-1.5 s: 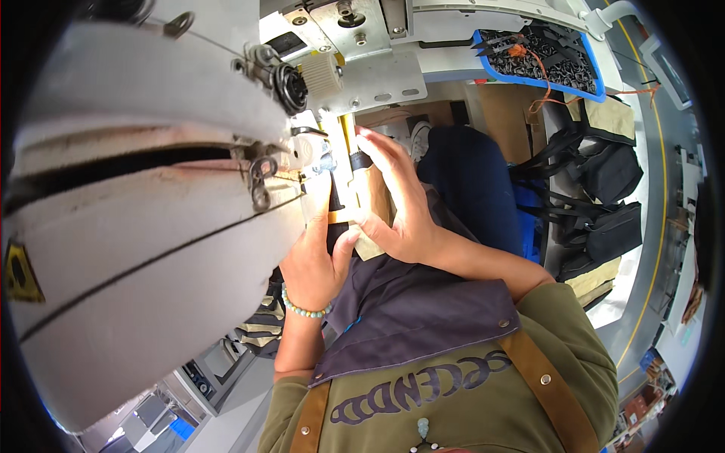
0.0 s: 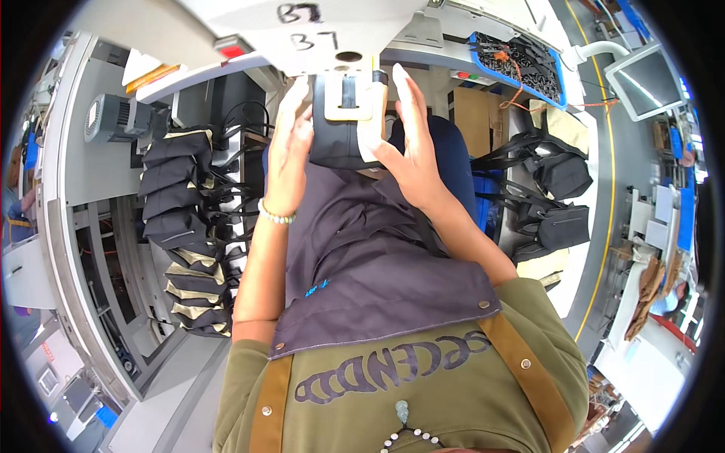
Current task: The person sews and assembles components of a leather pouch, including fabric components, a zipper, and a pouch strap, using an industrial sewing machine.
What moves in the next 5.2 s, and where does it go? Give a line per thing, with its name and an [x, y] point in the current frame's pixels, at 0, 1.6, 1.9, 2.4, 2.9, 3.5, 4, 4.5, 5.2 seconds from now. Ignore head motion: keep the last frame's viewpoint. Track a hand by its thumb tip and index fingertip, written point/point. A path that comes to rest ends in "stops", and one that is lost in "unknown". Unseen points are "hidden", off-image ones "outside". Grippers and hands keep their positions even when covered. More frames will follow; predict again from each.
black and beige zippered pouch with strap: [343, 134] [372, 138] [361, 138] [379, 100] [361, 120] [346, 140] [352, 132] [343, 135] [340, 137]
left hand: [309, 122]/[305, 82] [323, 146]/[337, 144] [315, 193]/[324, 164] [317, 135]/[275, 127] [297, 136]/[267, 126] [343, 152]/[341, 140] [332, 125]/[300, 86] [344, 141]/[312, 95] [345, 144]/[315, 93]
right hand: [368, 141]/[403, 77] [383, 130]/[376, 115] [360, 184]/[346, 155] [433, 121]/[386, 103] [372, 177]/[354, 164] [361, 176]/[354, 151] [395, 128]/[394, 98] [360, 130]/[392, 76] [358, 129]/[392, 77]

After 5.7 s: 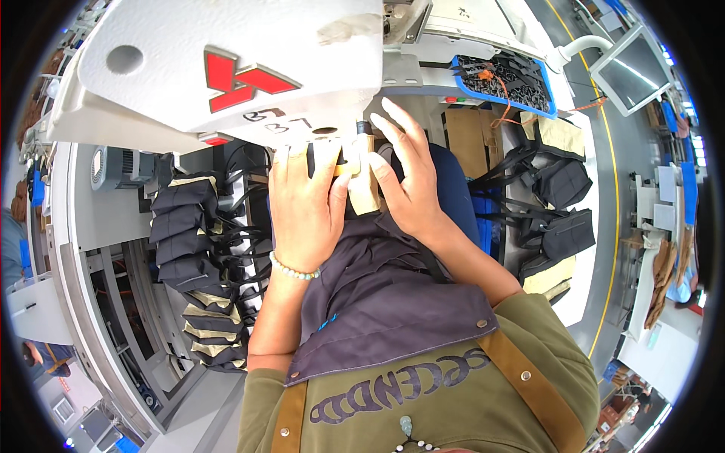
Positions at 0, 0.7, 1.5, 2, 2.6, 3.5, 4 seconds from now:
black and beige zippered pouch with strap: [353, 181] [357, 182] [339, 185] [340, 188] [341, 192] [351, 181] [357, 175]
left hand: [340, 176]/[332, 143] [343, 172]/[333, 139] [352, 191]/[310, 145] [348, 190]/[312, 146] [338, 221]/[330, 199] [354, 202]/[342, 166] [357, 200]/[347, 168]
right hand: [375, 158]/[380, 118] [370, 159]/[370, 123] [339, 129]/[361, 99] [344, 121]/[360, 100] [357, 98]/[337, 79] [347, 113]/[360, 115] [346, 113]/[351, 119]

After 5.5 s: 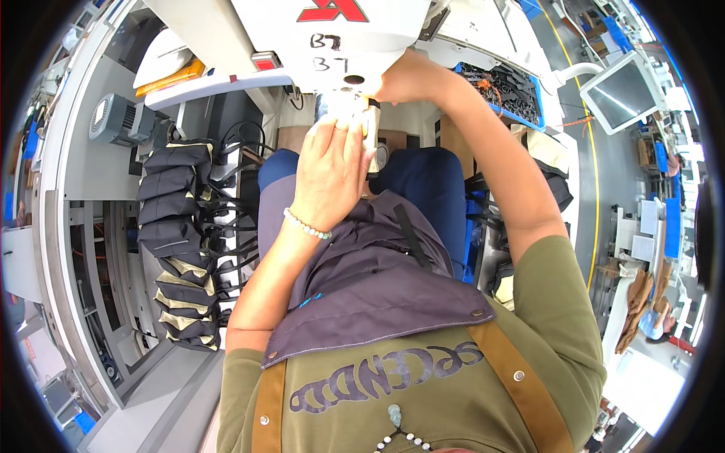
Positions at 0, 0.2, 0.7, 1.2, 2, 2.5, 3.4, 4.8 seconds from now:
black and beige zippered pouch with strap: [362, 138] [364, 136] [365, 134] [364, 134] [364, 140] [365, 139] [347, 137] [346, 138]
left hand: [366, 153]/[358, 123] [366, 153]/[358, 123] [370, 154]/[360, 122] [367, 155]/[359, 122] [366, 156]/[357, 120] [365, 158]/[361, 120] [320, 140]/[319, 123] [349, 182]/[370, 153]
right hand: [368, 100]/[357, 84] [359, 90]/[358, 73] [361, 92]/[364, 81] [364, 103]/[357, 90] [364, 103]/[352, 82] [366, 106]/[356, 86] [353, 90]/[349, 72] [366, 111]/[347, 84]

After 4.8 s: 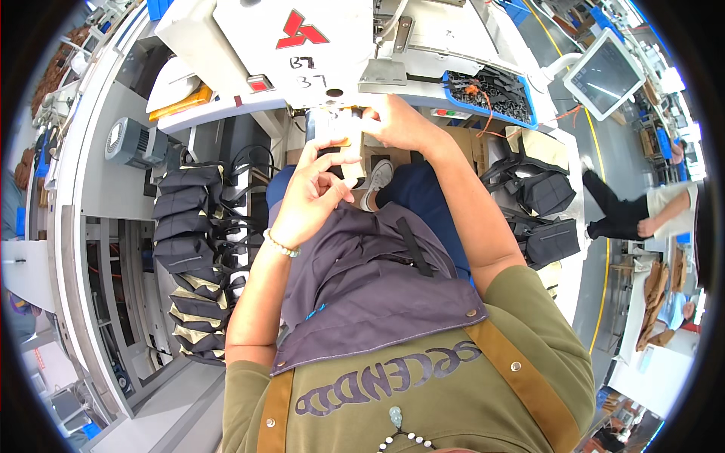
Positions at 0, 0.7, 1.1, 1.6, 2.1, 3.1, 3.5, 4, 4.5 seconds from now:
black and beige zippered pouch with strap: [340, 149] [351, 154] [356, 142] [346, 134] [337, 146] [335, 233] [334, 228] [331, 233] [336, 244]
left hand: [342, 187]/[359, 159] [347, 185]/[352, 160] [353, 169]/[360, 149] [369, 162]/[372, 146] [286, 118]/[292, 115] [313, 186]/[304, 197] [304, 207]/[310, 206] [305, 209]/[310, 207] [320, 220]/[323, 220]
right hand: [355, 123]/[337, 101] [354, 128]/[332, 113] [360, 120]/[342, 108] [357, 106]/[345, 93] [384, 95]/[375, 88] [359, 207]/[372, 207] [465, 86]/[458, 76] [460, 83]/[460, 76] [343, 203]/[329, 181]

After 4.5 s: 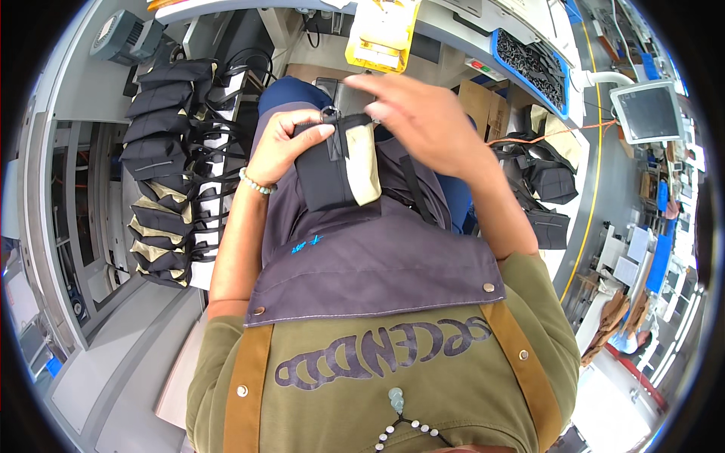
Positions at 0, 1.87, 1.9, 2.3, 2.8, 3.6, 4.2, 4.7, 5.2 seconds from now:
black and beige zippered pouch with strap: [338, 164] [350, 168] [350, 168] [352, 168] [348, 174] [343, 180] [369, 167] [340, 137] [340, 143]
black thread snips on orange cord: hidden [433, 9] [431, 8] [461, 23] hidden hidden hidden hidden hidden
left hand: [327, 130]/[330, 132] [320, 113]/[339, 128] [321, 113]/[339, 128] [325, 115]/[342, 127] [332, 132]/[340, 135] [335, 150]/[347, 144] [358, 155]/[373, 136] [349, 193]/[363, 198] [348, 196]/[357, 205]
right hand: [374, 112]/[361, 83] [437, 25]/[426, 11] [436, 24]/[425, 9] [374, 118]/[360, 123] [361, 127]/[355, 136] [349, 132]/[349, 143] [390, 152]/[398, 135] [391, 166]/[403, 173] [389, 170]/[399, 176]

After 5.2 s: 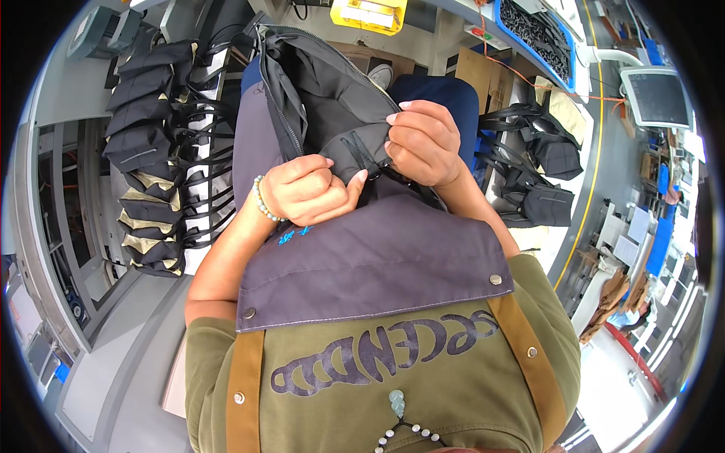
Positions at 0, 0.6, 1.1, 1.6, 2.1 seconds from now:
black and beige zippered pouch with strap: [328, 113] [341, 123] [339, 129] [338, 166] [268, 74]
left hand: [340, 171]/[350, 182] [357, 192]/[340, 200] [358, 188]/[342, 199] [341, 137]/[343, 123] [327, 115]/[251, 64]
right hand: [385, 141]/[397, 148] [378, 152]/[388, 167] [376, 155]/[388, 172] [354, 138]/[359, 114] outside

